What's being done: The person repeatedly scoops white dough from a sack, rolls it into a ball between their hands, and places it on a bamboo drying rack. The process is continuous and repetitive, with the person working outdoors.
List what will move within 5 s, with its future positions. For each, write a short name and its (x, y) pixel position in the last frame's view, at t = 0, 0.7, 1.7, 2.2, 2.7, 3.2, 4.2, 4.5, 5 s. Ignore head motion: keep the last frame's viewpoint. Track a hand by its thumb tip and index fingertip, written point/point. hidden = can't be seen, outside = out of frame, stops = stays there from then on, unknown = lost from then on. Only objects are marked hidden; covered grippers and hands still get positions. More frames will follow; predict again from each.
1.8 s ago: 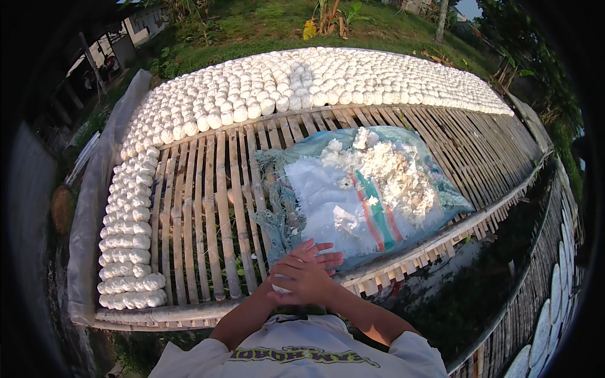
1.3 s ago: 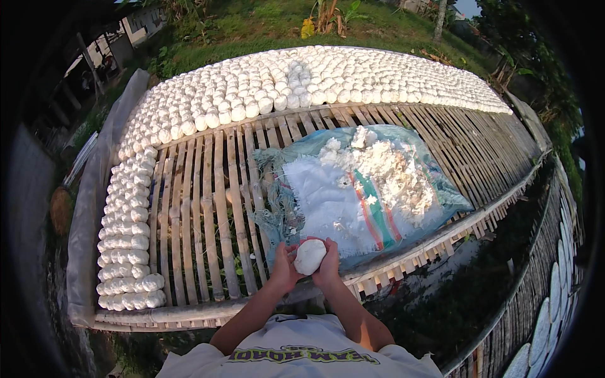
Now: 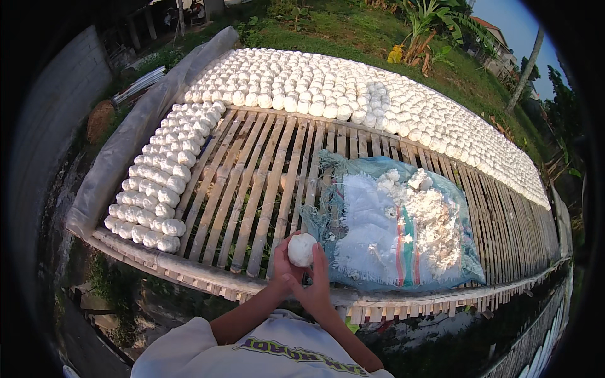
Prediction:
white dough ball: (302, 249) (223, 223) (178, 213) stops
left hand: (282, 239)/(300, 232) (219, 258)/(214, 255) (224, 265)/(220, 264) (210, 260)/(208, 254) (311, 281)/(310, 276) (332, 256)/(331, 252) (365, 226)/(366, 213) (368, 220)/(365, 209) (366, 190)/(363, 187)
right hand: (290, 273)/(317, 245) (232, 213)/(228, 215) (176, 216)/(187, 204) (278, 243)/(280, 239) (393, 214)/(394, 212) (376, 181)/(381, 173) (375, 193)/(376, 187) (395, 201)/(396, 195) (380, 206)/(381, 197)

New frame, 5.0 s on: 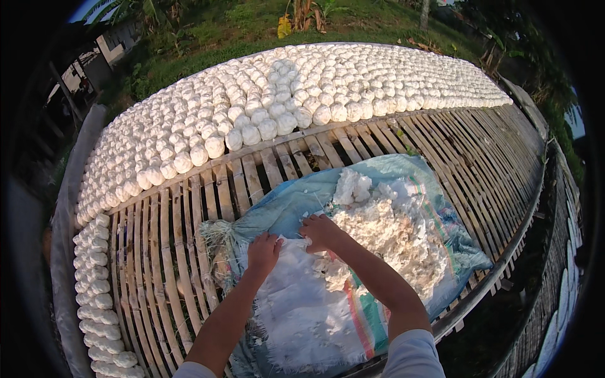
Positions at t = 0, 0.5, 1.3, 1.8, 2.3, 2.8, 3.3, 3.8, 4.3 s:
left hand: (281, 243)/(276, 240) (271, 238)/(266, 243) (268, 240)/(265, 246) (269, 240)/(265, 246) (269, 240)/(265, 244) (268, 241)/(265, 244) (268, 239)/(264, 244) (268, 235)/(263, 234) (309, 312)/(307, 308)
right hand: (311, 250)/(307, 237) (317, 238)/(325, 222) (312, 250)/(316, 232) (327, 282)/(326, 266) (322, 279)/(318, 258) (333, 285)/(337, 271) (352, 262)/(355, 250) (331, 252)/(335, 243) (333, 275)/(342, 256)

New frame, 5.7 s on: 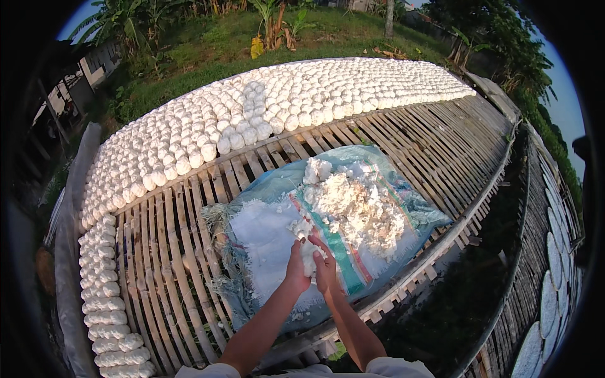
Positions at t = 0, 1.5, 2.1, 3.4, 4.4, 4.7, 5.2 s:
white dough ball: (310, 255) (274, 323) (268, 334) (262, 349) (268, 341) (268, 336) (248, 341)
left hand: (297, 240)/(312, 239) (254, 283)/(283, 282) (248, 290)/(277, 290) (258, 306)/(278, 308) (255, 309)/(276, 308) (254, 311)/(276, 309) (228, 320)/(251, 313)
right hand: (315, 249)/(312, 238) (267, 316)/(270, 300) (263, 315)/(262, 301) (260, 347)/(254, 337) (260, 343)/(265, 317) (259, 346)/(269, 311) (242, 343)/(246, 319)

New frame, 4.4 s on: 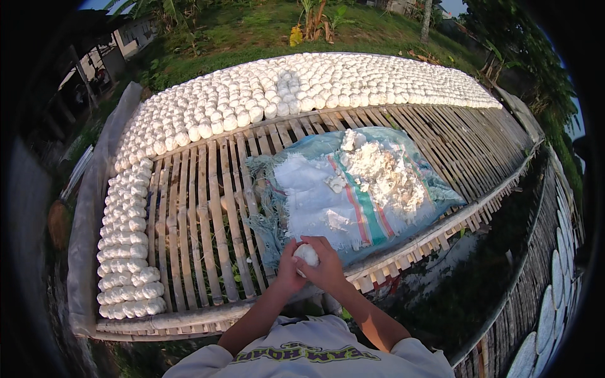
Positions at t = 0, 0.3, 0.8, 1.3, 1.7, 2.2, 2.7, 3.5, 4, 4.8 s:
white dough ball: (305, 257) (307, 252) (287, 257) (269, 257) (246, 259) (211, 273) (176, 275) (147, 262) stops
left hand: (291, 240)/(310, 242) (290, 240)/(310, 241) (264, 245)/(286, 243) (248, 246)/(270, 243) (230, 244)/(255, 241) (215, 255)/(233, 255) (181, 287)/(182, 280) (195, 307)/(187, 302) (189, 300)/(186, 296) (273, 277)/(272, 274)
right hand: (295, 265)/(305, 237) (293, 267)/(309, 233) (276, 266)/(284, 242) (259, 265)/(267, 238) (236, 267)/(247, 241) (207, 284)/(211, 257) (182, 274)/(189, 258) (148, 267)/(155, 250) (252, 252)/(257, 250) (361, 163)/(365, 143)

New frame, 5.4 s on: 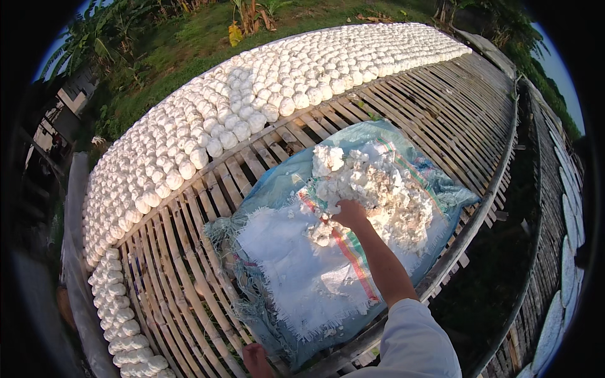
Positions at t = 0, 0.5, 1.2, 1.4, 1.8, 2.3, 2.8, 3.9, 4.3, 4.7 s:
white dough ball: hidden hidden (314, 286) (317, 306) (319, 299) (320, 309) (321, 306) (317, 316) (307, 323) (306, 341)
left hand: (259, 350)/(256, 345) (257, 355)/(254, 352) (292, 268)/(312, 260) (295, 278)/(318, 270) (291, 273)/(327, 271) (301, 277)/(324, 265) (307, 280)/(328, 271) (294, 290)/(320, 287) (289, 307)/(315, 298) (290, 315)/(317, 310)
right hand: (331, 218)/(336, 205) (320, 223)/(326, 207) (319, 290)/(325, 263) (311, 306)/(315, 284) (312, 315)/(314, 293) (316, 323)/(317, 306) (316, 317)/(326, 294) (304, 331)/(312, 305) (299, 336)/(308, 313) (296, 353)/(306, 330)

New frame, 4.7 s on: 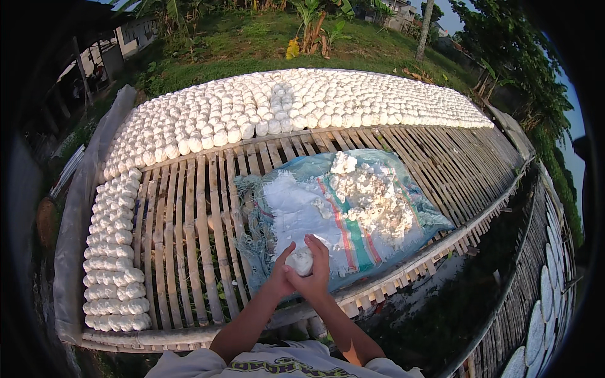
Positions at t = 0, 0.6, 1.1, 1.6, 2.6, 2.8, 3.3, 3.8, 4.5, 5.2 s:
white dough ball: (300, 262) (288, 268) (261, 284) (227, 291) (217, 287) (217, 293) (221, 289) (229, 292) (208, 306) (157, 267)
left hand: (292, 243)/(312, 246) (277, 249)/(295, 250) (255, 265)/(272, 266) (216, 264)/(240, 269) (204, 270)/(224, 269) (208, 269)/(227, 271) (211, 272)/(227, 272) (216, 274)/(233, 274) (200, 286)/(213, 287) (174, 321)/(166, 316)
right hand: (294, 259)/(309, 239) (276, 270)/(284, 251) (251, 284)/(256, 268) (212, 296)/(217, 273) (199, 291)/(209, 269) (198, 305)/(206, 275) (208, 302)/(217, 271) (219, 302)/(224, 274) (194, 307)/(191, 295) (150, 269)/(155, 256)

